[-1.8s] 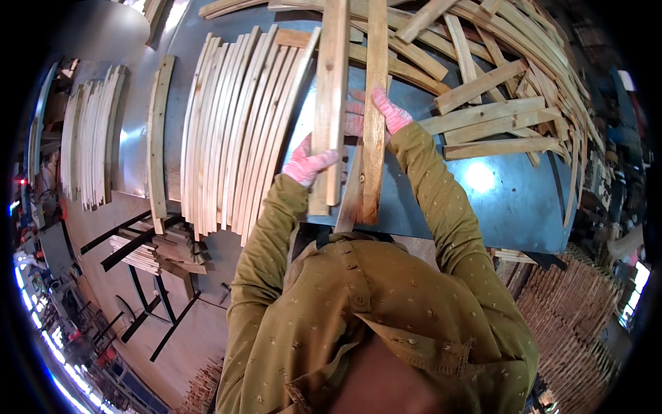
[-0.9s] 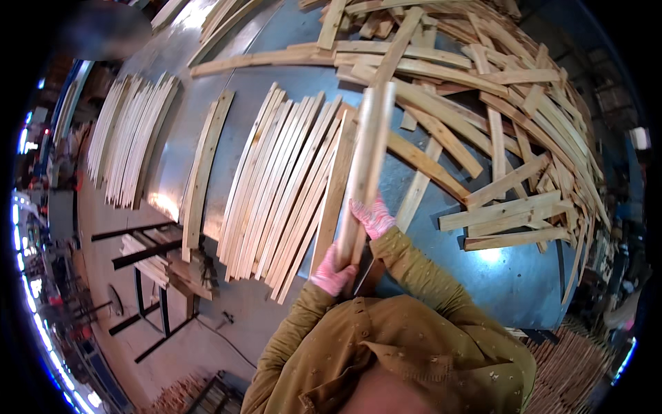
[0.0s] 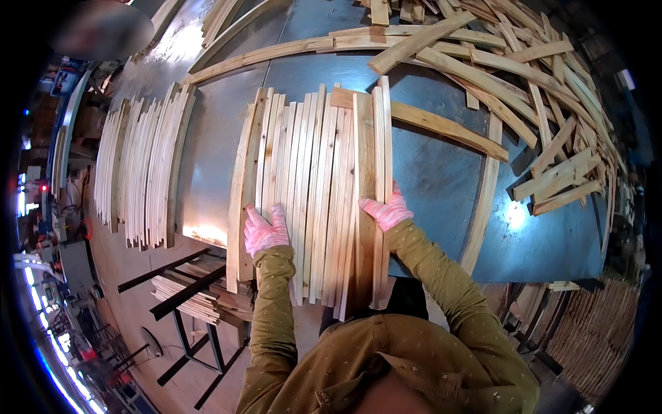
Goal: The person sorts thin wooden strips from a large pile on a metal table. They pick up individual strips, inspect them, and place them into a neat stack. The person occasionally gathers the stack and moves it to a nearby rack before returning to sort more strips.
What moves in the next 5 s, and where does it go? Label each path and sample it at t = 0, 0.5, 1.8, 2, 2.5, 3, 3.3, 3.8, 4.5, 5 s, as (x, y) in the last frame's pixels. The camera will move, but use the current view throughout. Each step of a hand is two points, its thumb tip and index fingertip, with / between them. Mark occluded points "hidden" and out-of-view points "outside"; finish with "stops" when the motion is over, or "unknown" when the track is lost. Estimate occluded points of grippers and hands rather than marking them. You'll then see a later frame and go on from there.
small bunch of wooden strips: (383, 191) (431, 207) hidden hidden hidden hidden hidden hidden hidden hidden
pair of knotty wooden strips: (243, 186) (243, 186) (243, 186) (243, 186) (243, 186) (243, 186) (243, 186) (243, 186) (243, 186) (253, 178)
wide orange-brown wooden strip: (426, 119) (426, 119) (254, 118) (339, 96) hidden hidden hidden hidden hidden hidden
long wooden strip: (279, 50) (279, 50) (279, 50) (279, 50) (279, 50) (271, 26) outside (509, 98) hidden hidden
tan wooden slat: hidden hidden hidden hidden hidden hidden hidden (446, 165) (398, 178) (396, 174)
left hand: (279, 208)/(247, 208) (301, 172)/(285, 149) (244, 66)/(260, 71) (340, 69)/(353, 79) (381, 251)/(386, 240) (379, 246)/(385, 237) (381, 244)/(385, 235) (396, 252)/(399, 230) (317, 256)/(307, 239) (258, 243)/(240, 235)
right hand: (359, 202)/(379, 174) (434, 232)/(453, 203) (369, 196)/(394, 175) (375, 206)/(366, 194) (295, 57)/(290, 27) (380, 34)/(386, 13) (510, 41)/(510, 33) (436, 250)/(448, 243) (391, 199)/(406, 187) (385, 196)/(403, 183)

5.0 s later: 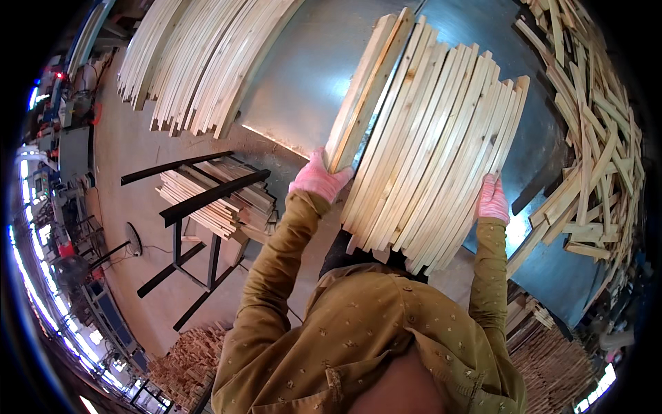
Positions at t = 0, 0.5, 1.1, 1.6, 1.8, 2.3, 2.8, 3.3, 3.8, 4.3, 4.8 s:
stack of aligned wooden strips: (437, 150) (437, 150) (437, 150) (437, 150) (437, 150) (437, 150) (437, 150) (437, 123) (539, 31) (403, 76) (340, 91)
pair of knotty wooden strips: (363, 93) (326, 129) (307, 142) (191, 181) (166, 252) (193, 220) hidden hidden hidden hidden hidden
reddish-brown wooden slat: hidden hidden hidden hidden hidden hidden (489, 166) (491, 135) (474, 130) (457, 124) (402, 124)
left hand: (347, 167)/(319, 149) (342, 197)/(345, 192) (293, 192)/(301, 196) (205, 252)/(194, 242) (193, 256)/(180, 262) (217, 243)/(214, 238) (382, 92)/(362, 62) (411, 76)/(395, 60) unknown
right hand: (489, 175)/(498, 170) (322, 168)/(354, 116) (287, 179)/(321, 142) (183, 261)/(176, 216) (196, 250)/(185, 222) (256, 228)/(251, 202) (511, 132)/(520, 135) (485, 116)/(500, 98) unknown

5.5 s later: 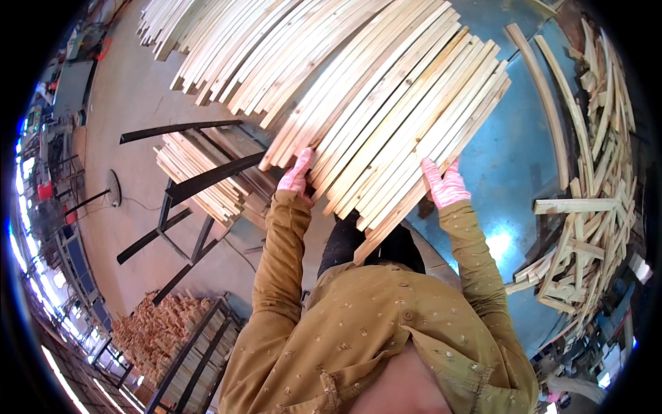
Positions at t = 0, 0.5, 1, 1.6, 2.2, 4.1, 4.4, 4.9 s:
stack of aligned wooden strips: (393, 119) (398, 112) (381, 102) stops
pale wooden strip: (352, 93) (300, 119) (470, 101) hidden hidden hidden hidden hidden
reddish-brown wooden slat: (440, 169) (429, 157) (449, 142) (480, 117) (480, 117) (465, 147) (480, 149) (480, 149)
left hand: (304, 150)/(310, 151) (213, 207)/(230, 203) (383, 209)/(402, 248) (424, 153)/(418, 106) outside (282, 167)/(292, 162) (287, 175)/(279, 171) (255, 187)/(274, 178)
right hand: (422, 162)/(454, 154) (414, 157)/(449, 146) (431, 189)/(431, 162) (590, 91)/(600, 90) (546, 130)/(566, 116) (454, 149)/(474, 141) (448, 148)/(470, 131) (435, 148)/(443, 126)

